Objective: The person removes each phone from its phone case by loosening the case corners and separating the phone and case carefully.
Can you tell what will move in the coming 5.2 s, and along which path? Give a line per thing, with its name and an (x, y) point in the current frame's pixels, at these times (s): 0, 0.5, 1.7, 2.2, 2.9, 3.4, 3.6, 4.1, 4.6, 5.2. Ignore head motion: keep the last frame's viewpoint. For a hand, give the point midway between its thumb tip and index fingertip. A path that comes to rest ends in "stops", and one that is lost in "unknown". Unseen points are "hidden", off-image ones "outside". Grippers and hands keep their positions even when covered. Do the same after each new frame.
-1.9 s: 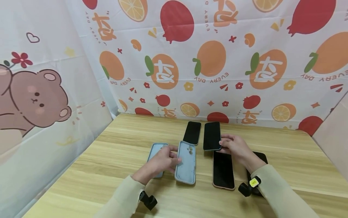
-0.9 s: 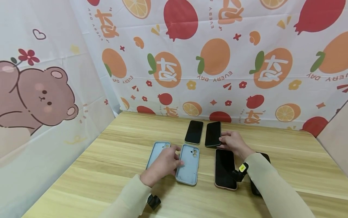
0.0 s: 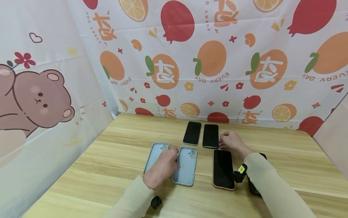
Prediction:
left hand: (169, 162) (167, 157) (201, 154) (205, 159) (208, 161) (214, 165) (213, 163) stops
right hand: (211, 137) (216, 135) (224, 154) (222, 159) (221, 160) (221, 160) (220, 160) (224, 155) (225, 151) (227, 149)

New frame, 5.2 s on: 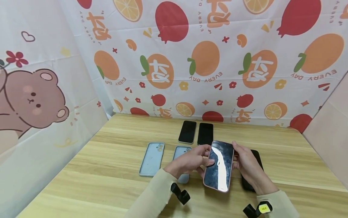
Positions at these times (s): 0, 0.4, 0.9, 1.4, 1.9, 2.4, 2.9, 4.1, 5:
dark smartphone: (219, 166) (219, 165) (220, 164) (219, 164) (216, 160) (214, 158) (215, 158) (214, 158) (216, 160)
pink phone case: (219, 167) (219, 167) (220, 165) (219, 165) (216, 161) (214, 160) (215, 160) (214, 159) (216, 161)
left hand: (207, 158) (207, 157) (207, 156) (206, 157) (202, 153) (200, 152) (200, 152) (201, 153) (202, 154)
right hand: (221, 146) (222, 145) (222, 145) (218, 146) (214, 158) (212, 171) (214, 173) (215, 170) (217, 169)

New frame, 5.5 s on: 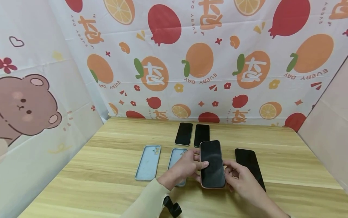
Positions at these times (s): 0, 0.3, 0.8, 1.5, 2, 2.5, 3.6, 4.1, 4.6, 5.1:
dark smartphone: (212, 164) (212, 165) (212, 165) (214, 161) (214, 159) (224, 149) (223, 138) stops
pink phone case: (212, 165) (212, 166) (213, 166) (213, 162) (208, 162) (206, 166) (207, 173) stops
left hand: (199, 159) (199, 159) (198, 158) (196, 153) (193, 152) (190, 154) (192, 162) (190, 164) stops
right hand: (212, 168) (213, 168) (212, 169) (216, 162) (215, 161) (223, 151) (222, 138) stops

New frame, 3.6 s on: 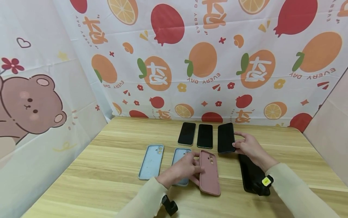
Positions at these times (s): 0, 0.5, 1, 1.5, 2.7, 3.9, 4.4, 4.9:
left hand: (194, 162) (193, 164) (192, 163) (192, 164) (210, 158) (235, 168) stops
right hand: (225, 138) (224, 138) (224, 140) (226, 140) (245, 152) (249, 159) stops

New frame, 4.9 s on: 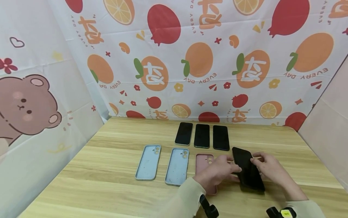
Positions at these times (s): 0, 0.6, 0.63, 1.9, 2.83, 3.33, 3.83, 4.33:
large black smartphone: (248, 169) (244, 169) (243, 169) (231, 178) (230, 177) (230, 176) (230, 177) (228, 174)
black phone case: (248, 170) (244, 170) (243, 170) (231, 179) (230, 178) (230, 177) (230, 178) (228, 175)
left hand: (231, 165) (231, 164) (231, 163) (220, 170) (219, 167) (219, 166) (218, 168) (216, 166)
right hand: (243, 158) (237, 156) (237, 156) (229, 154) unknown

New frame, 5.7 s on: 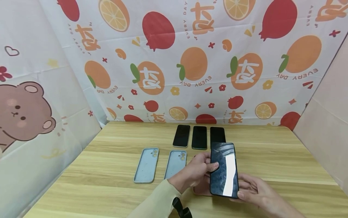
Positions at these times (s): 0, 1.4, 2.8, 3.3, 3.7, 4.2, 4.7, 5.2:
large black smartphone: (224, 170) (224, 169) (226, 168) (230, 170) (233, 168) (236, 165) (243, 159) (249, 151)
left hand: (210, 161) (211, 162) (213, 163) (214, 164) (214, 159) (209, 156) (207, 154) (212, 159)

